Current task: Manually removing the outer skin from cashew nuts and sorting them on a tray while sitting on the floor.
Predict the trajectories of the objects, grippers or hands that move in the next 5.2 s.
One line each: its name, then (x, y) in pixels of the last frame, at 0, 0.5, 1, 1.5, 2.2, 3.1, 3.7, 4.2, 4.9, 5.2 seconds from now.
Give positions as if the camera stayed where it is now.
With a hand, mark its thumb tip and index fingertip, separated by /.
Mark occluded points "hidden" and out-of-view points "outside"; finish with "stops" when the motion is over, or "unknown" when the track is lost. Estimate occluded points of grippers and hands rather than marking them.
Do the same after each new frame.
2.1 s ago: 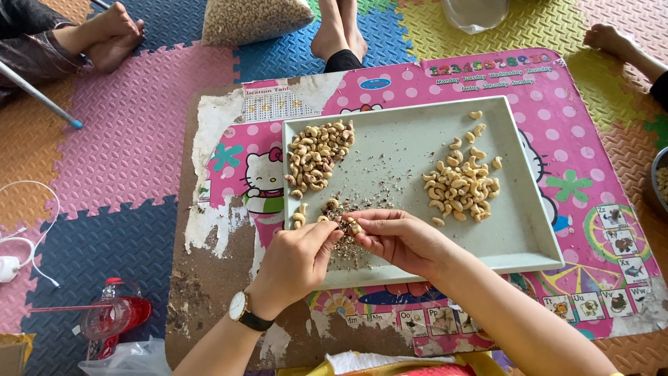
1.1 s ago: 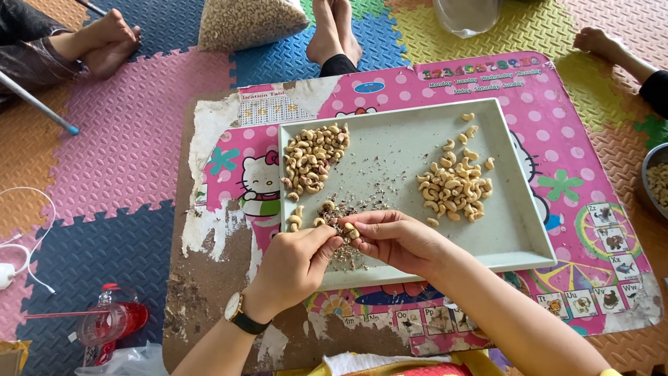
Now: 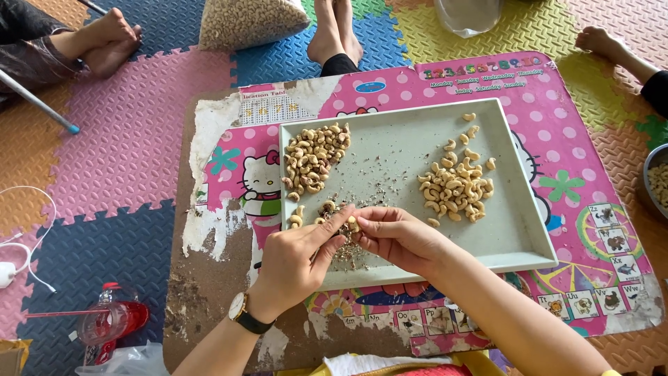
small black-handled knife: hidden hidden hidden hidden (314, 238) (250, 256) (255, 260) stops
left hand: (340, 238)/(351, 205) (329, 238)/(350, 206) (342, 234)/(359, 209) (340, 233)/(355, 210) (339, 229)/(356, 204) (334, 232)/(351, 210) (339, 234)/(356, 211) (336, 235)/(347, 210) (338, 234)/(340, 240) (341, 237)/(328, 273)

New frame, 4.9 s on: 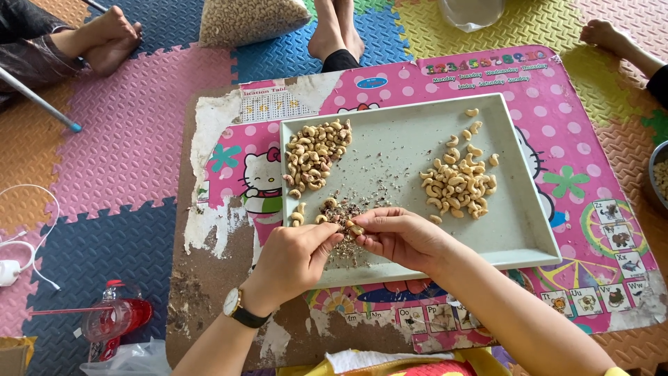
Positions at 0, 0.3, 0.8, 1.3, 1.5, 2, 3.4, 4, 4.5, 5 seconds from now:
small black-handled knife: (254, 261) (255, 261) (257, 261) (258, 265) (255, 260) (242, 259) (298, 217) (299, 245) (278, 256) (255, 268)
cashew nut: (355, 228) (356, 228) (357, 225) (356, 224) (356, 224) (385, 196) hidden hidden hidden hidden
cashew nut: (322, 218) (322, 218) (322, 218) (322, 218) (322, 218) hidden (313, 215) (340, 219) (354, 217) (353, 221)
left hand: (339, 233)/(341, 239) (342, 235)/(329, 271) (336, 235)/(354, 203) (345, 236)/(360, 208) (341, 232)/(357, 207) (330, 226)/(339, 204) (316, 223)/(312, 216) (334, 223)/(340, 222) (332, 230)/(341, 195) (329, 237)/(350, 198)
right hand: (367, 221)/(358, 221) (366, 221)/(357, 222) (366, 220)/(359, 219) (367, 220)/(358, 216) (366, 219)/(357, 217) (373, 201)/(368, 196) (397, 180)/(390, 173) (347, 234)/(341, 216) (365, 218)/(352, 211) (366, 217)/(355, 216)

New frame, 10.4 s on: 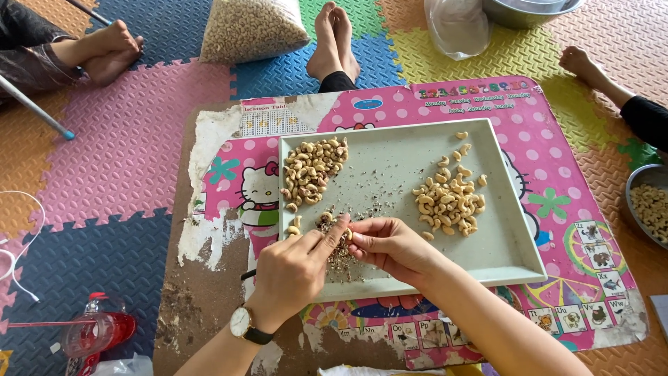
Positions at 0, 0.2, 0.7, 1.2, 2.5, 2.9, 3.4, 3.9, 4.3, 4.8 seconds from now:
small black-handled knife: (248, 275) (254, 278) (255, 282) (256, 280) (251, 288) (298, 258) (277, 227) (243, 268) (257, 268) (325, 235)
cashew nut: (348, 235) (349, 237) (348, 240) (347, 240) (353, 238) (361, 225) (426, 184) hidden hidden hidden
cashew nut: (326, 217) (326, 217) (326, 217) (326, 217) (326, 217) (326, 217) (326, 217) (326, 217) (326, 217) (361, 238)
left hand: (321, 245)/(345, 212) (327, 248)/(347, 213) (330, 256)/(354, 218) (333, 251)/(353, 216) (326, 246)/(337, 216) (318, 244)/(323, 216) (296, 223)/(297, 213) (316, 229)/(315, 221) (327, 228)/(328, 214) (337, 241)/(330, 230)
right hand: (359, 238)/(347, 229) (359, 239)/(347, 231) (359, 241)/(348, 233) (359, 240)/(348, 232) (354, 248)/(351, 237) (368, 231)/(355, 213) (428, 195)/(422, 182) (385, 217)/(377, 203) (365, 232)/(357, 225) (365, 239)/(358, 224)

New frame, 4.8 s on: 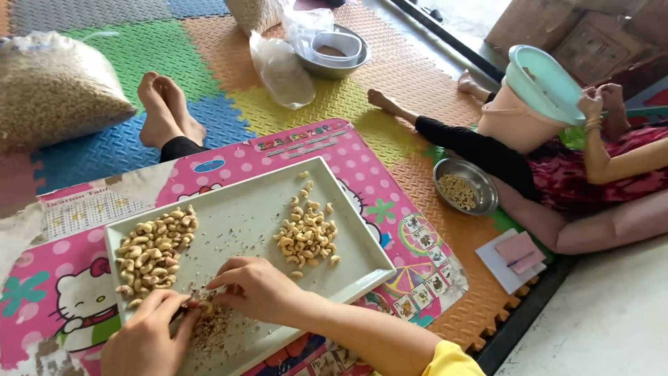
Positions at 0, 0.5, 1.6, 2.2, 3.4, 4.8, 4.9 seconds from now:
small black-handled knife: (179, 312) (170, 317) (166, 305) (76, 314) outside outside outside
cashew nut: (206, 306) (208, 298) (225, 263) (230, 244) (199, 298) (206, 298) (205, 298)
left hand: (196, 314)/(185, 305) (203, 314)/(169, 294) (171, 315)/(167, 290) (182, 299)/(181, 295) (187, 324)/(194, 281) (191, 316)/(205, 288) (189, 317)/(207, 287)
right hand: (220, 302)/(208, 289) (218, 303)/(205, 295) (236, 267)/(225, 263) (251, 239)/(247, 233) (221, 288)/(209, 288) stops

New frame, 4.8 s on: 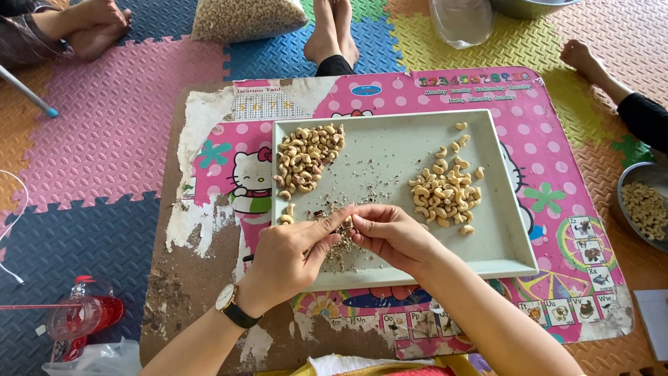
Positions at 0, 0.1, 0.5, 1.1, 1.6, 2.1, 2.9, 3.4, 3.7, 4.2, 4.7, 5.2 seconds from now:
small black-handled knife: (249, 258) (249, 258) (248, 258) (243, 254) (314, 239) (313, 239) (248, 259) stops
left hand: (338, 233)/(356, 212) (337, 233)/(357, 212) (335, 229)/(352, 205) (326, 225)/(340, 208) (336, 233)/(350, 204) (336, 232)/(351, 205) (331, 226)/(345, 199) (333, 228)/(345, 198) (330, 223)/(343, 197) stops
right hand: (357, 218)/(349, 214) (357, 219)/(349, 214) (357, 219)/(350, 216) (359, 217)/(347, 209) (357, 224)/(350, 211) (357, 224)/(351, 212) (354, 219)/(350, 208) (354, 221)/(354, 212) (351, 222)/(352, 212) (346, 223)/(349, 212) stops

